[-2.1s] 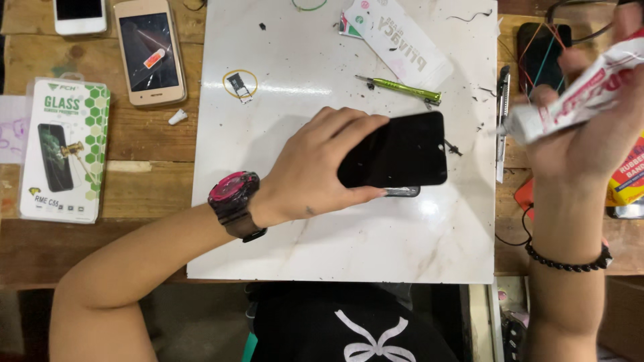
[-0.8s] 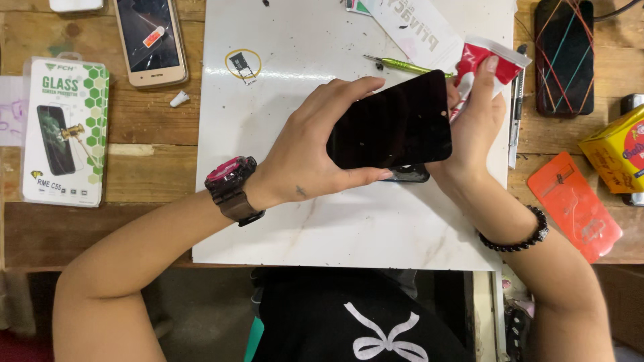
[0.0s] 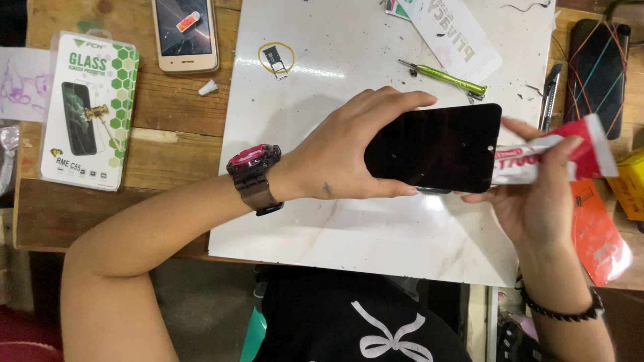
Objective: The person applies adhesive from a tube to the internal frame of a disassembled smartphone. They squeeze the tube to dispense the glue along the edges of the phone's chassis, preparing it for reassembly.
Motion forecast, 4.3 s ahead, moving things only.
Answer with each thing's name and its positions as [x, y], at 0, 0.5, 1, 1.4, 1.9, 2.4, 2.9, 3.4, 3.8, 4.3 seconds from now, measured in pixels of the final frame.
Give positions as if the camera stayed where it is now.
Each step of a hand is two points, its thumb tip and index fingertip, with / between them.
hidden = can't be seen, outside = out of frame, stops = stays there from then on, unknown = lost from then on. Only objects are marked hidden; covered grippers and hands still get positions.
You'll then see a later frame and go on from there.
red and white glue tube: [533, 159] [510, 128] [508, 129] [523, 124] [633, 147] outside outside [502, 16] [493, 11] outside
black phone screen panel: [430, 148] [433, 144] [433, 145] [432, 144] [413, 157] [412, 169] stops
left hand: [410, 196]/[428, 99] [414, 192]/[431, 94] [414, 194]/[434, 95] [413, 193]/[432, 95] [398, 191]/[424, 122] [566, 132]/[591, 64] outside [576, 21]/[566, 7] outside [531, 93]/[549, 14]
right hand: [565, 140]/[506, 128] [448, 147]/[430, 126] [435, 147]/[419, 131] [478, 148]/[479, 115] outside outside [555, 65]/[541, 76] [508, 96]/[500, 92] [495, 98]/[478, 91] [504, 77]/[488, 71]

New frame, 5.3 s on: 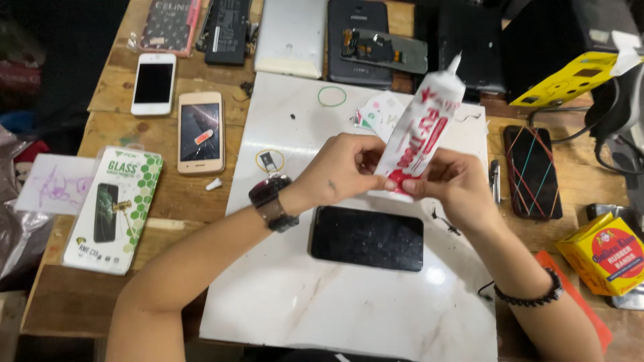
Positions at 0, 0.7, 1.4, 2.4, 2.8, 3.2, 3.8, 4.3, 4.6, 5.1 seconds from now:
red and white glue tube: [421, 133] [416, 157] [401, 167] [406, 162] [443, 141] [545, 182] [546, 213] [512, 209] stops
black phone screen panel: [366, 238] [366, 238] [366, 238] [366, 238] [366, 238] [366, 238] [367, 224] stops
left hand: [391, 185]/[388, 168] [388, 178]/[380, 176] [385, 180]/[376, 175] [399, 174]/[388, 160] [439, 157]/[427, 138] [444, 258]/[443, 186] [345, 252]/[360, 191] [340, 252]/[362, 197] [339, 251]/[358, 197] [334, 251]/[332, 209]
right hand: [406, 183]/[405, 167] [401, 181]/[396, 165] [397, 183]/[397, 159] [412, 182]/[406, 156] [498, 208]/[473, 167] [593, 201]/[562, 187] [576, 201]/[549, 186] [522, 200]/[500, 191] [518, 201]/[498, 190] [526, 198]/[507, 187]

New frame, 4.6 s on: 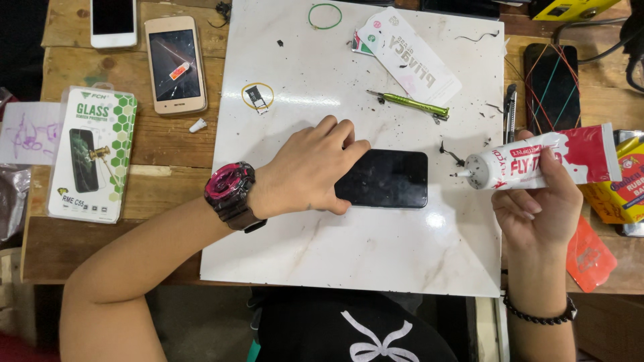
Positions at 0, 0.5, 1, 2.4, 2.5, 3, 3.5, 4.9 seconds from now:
red and white glue tube: [538, 161] [539, 161] [532, 161] [460, 157] stops
black phone screen panel: [371, 178] [372, 178] [385, 172] [379, 167] stops
left hand: [340, 208]/[361, 148] [335, 208]/[332, 163] [345, 207]/[352, 146] stops
right hand: [550, 150]/[527, 138] [560, 147]/[538, 134] [545, 149]/[520, 140] [417, 177]/[409, 179] [419, 175]/[409, 179] [422, 172]/[411, 179] [420, 175]/[413, 180] [427, 166]/[417, 178]

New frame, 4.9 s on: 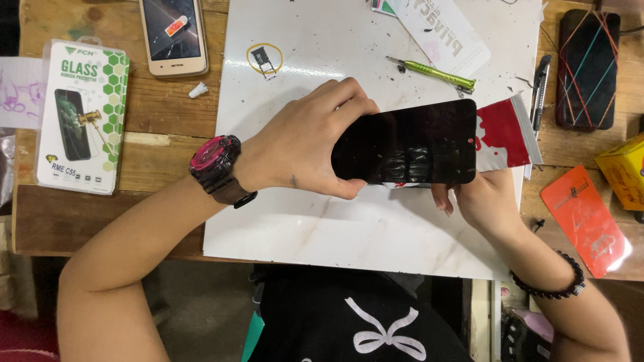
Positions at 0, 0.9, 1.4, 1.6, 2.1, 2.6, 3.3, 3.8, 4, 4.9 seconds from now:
right hand: [452, 146]/[440, 159] [449, 151]/[441, 151] [445, 149]/[433, 155] [439, 154]/[431, 159] [440, 153]/[432, 161] [452, 149]/[438, 158] [454, 145]/[441, 159] [461, 143]/[445, 157] [460, 145]/[445, 158] [472, 140]/[454, 157]

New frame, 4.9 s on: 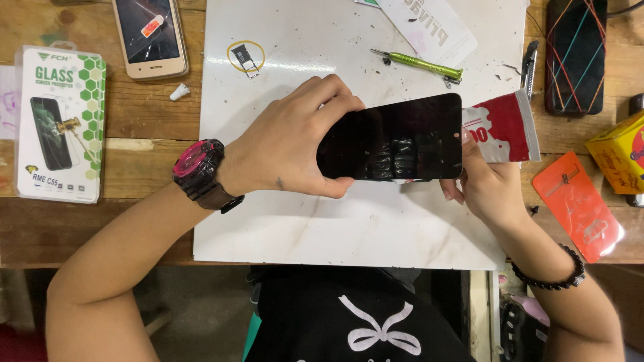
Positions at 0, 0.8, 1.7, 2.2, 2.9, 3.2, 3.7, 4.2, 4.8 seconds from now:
red and white glue tube: [483, 132] [487, 135] [494, 137] [502, 136] [509, 138] [513, 137] [516, 138] [518, 135] [523, 135]
right hand: [464, 131]/[446, 149] [475, 128]/[457, 129] [488, 129]/[469, 128] [498, 125]/[478, 127] [507, 126]/[490, 130] [512, 125]/[491, 128] [514, 125]/[497, 131] [517, 124]/[498, 133] [522, 124]/[505, 129]

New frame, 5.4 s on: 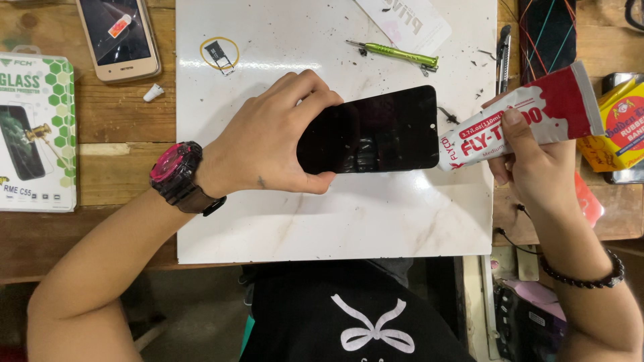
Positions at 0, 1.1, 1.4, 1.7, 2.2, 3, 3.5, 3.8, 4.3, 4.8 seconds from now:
red and white glue tube: [511, 120] [518, 112] [518, 109] [517, 107] [519, 105] [569, 101] [557, 64] [420, 50] [374, 61] [367, 65]
black phone screen panel: [367, 132] [368, 132] [368, 133] [367, 133] [367, 134] [377, 156] [376, 161] [372, 148] [359, 136] [359, 139]
left hand: [327, 175]/[335, 112] [327, 177]/[335, 112] [327, 177]/[335, 111] [327, 178]/[334, 111] [326, 177]/[334, 114] [325, 181]/[339, 120] [332, 162]/[348, 125] [338, 161]/[344, 136] [339, 159]/[330, 135] [340, 162]/[330, 136]
right hand: [511, 110]/[498, 117] [517, 101]/[503, 104] [518, 99]/[506, 108] [518, 96]/[504, 104] [518, 93]/[504, 104] [584, 97]/[576, 103] [549, 50]/[517, 54] [403, 47]/[378, 45] [359, 51]/[338, 50] [351, 58]/[331, 61]

